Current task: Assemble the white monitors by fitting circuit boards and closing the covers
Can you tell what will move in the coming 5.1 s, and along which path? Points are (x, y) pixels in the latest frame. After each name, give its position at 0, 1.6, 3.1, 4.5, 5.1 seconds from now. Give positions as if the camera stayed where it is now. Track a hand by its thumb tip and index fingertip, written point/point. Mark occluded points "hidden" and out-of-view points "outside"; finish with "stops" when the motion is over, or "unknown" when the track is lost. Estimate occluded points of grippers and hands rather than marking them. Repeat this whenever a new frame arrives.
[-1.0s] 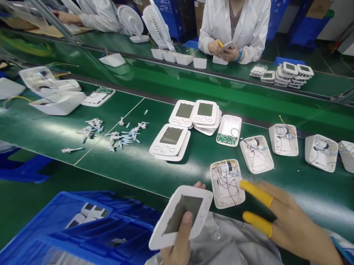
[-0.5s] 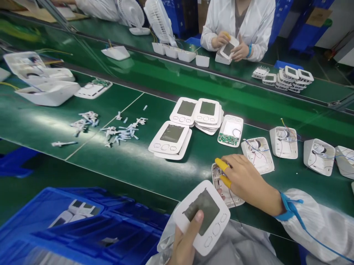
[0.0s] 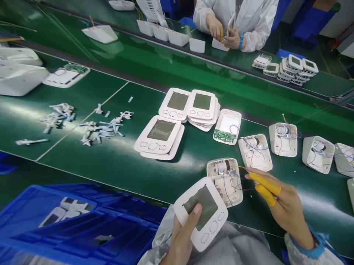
white monitor front cover with screen and circuit board: (201, 213) (214, 215) (227, 205) (223, 206) (224, 205)
left hand: (198, 201)/(195, 187) (219, 209)/(226, 178) (234, 199)/(233, 209) (223, 198)/(218, 174) (222, 197)/(214, 172)
right hand: (257, 188)/(249, 177) (245, 195)/(240, 198) (246, 196)/(240, 204) (237, 196)/(231, 199) (235, 198)/(229, 198)

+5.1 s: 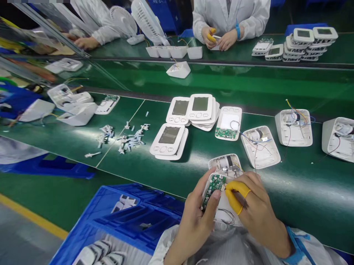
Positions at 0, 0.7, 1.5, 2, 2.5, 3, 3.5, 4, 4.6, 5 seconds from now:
white monitor front cover with screen and circuit board: (222, 199) (220, 196) (221, 198) (220, 193) (219, 187) (224, 158) (213, 177) (216, 182) (206, 172) (204, 174)
left hand: (220, 191)/(215, 168) (216, 188)/(214, 169) (217, 192)/(214, 172) (219, 190)/(218, 169) (217, 176)/(215, 162) (230, 145)/(232, 147) (219, 160)/(227, 148) (212, 163)/(215, 158) (210, 160)/(214, 155) (208, 162)/(214, 157)
right hand: (234, 191)/(226, 192) (229, 193)/(224, 188) (231, 191)/(226, 190) (233, 186)/(225, 187) (253, 186)/(253, 176) (246, 212)/(240, 198) (248, 204)/(243, 202) (248, 208)/(239, 204) (245, 215)/(233, 215) (242, 215)/(231, 210)

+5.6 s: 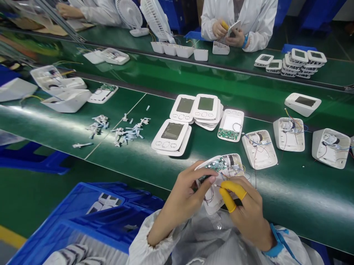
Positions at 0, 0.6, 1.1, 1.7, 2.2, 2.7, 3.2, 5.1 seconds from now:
white monitor front cover with screen and circuit board: (215, 183) (215, 186) (215, 186) (216, 187) (217, 186) (217, 185) (217, 186) (233, 199)
left hand: (215, 177)/(222, 177) (218, 181)/(224, 181) (217, 182)/(224, 180) (219, 182)/(223, 187) (213, 180)/(210, 164) (213, 182)/(209, 165) (216, 185)/(215, 167) (243, 182)/(245, 186)
right hand: (224, 190)/(220, 187) (224, 185)/(222, 186) (226, 185)/(223, 187) (222, 186)/(220, 184) (227, 184)/(225, 182) (225, 183)/(226, 182) (224, 187)/(224, 182) (238, 207)/(226, 165)

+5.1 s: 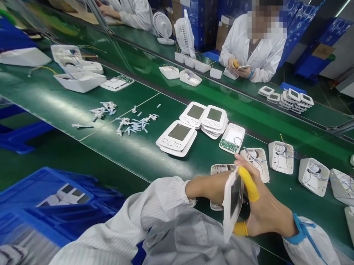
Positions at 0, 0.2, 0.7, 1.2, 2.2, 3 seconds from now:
white monitor front cover with screen and circuit board: (233, 203) (236, 204) (236, 202) (226, 188) stops
white monitor base housing with pump and wires: (221, 184) (221, 184) (221, 184) (221, 184) (214, 182) (210, 180)
left hand: (240, 192)/(243, 194) (239, 197)/(243, 200) (231, 189)/(228, 193) (221, 175)/(224, 181) (210, 195)/(215, 172) (202, 196)/(214, 178)
right hand: (233, 215)/(235, 169) (231, 218)/(238, 169) (225, 219)/(244, 167) (219, 209)/(229, 164) (217, 207)/(227, 165) (221, 206)/(228, 165)

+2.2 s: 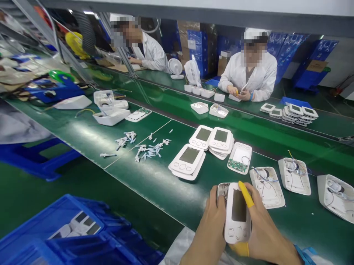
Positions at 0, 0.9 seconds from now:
left hand: (223, 223)/(226, 195) (215, 224)/(225, 203)

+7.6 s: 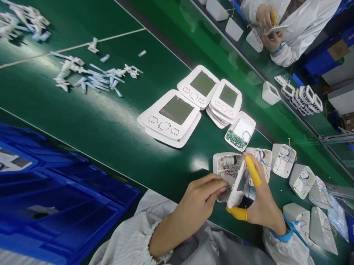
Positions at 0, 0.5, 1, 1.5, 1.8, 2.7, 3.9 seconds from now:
white monitor base housing with pump and wires: (226, 175) (226, 175) (226, 175) (226, 175) (226, 175) (225, 175) (218, 176)
left hand: (221, 187)/(233, 191) (218, 186)/(231, 192) (219, 184)/(227, 195) (219, 188)/(230, 193) (214, 184)/(225, 191) (214, 178)/(223, 163) (217, 177)/(227, 177)
right hand: (230, 200)/(245, 158) (230, 199)/(243, 157) (228, 200)/(238, 161) (228, 198)/(235, 160) (227, 196)/(239, 157) (227, 195)/(238, 158) (230, 195)/(230, 160)

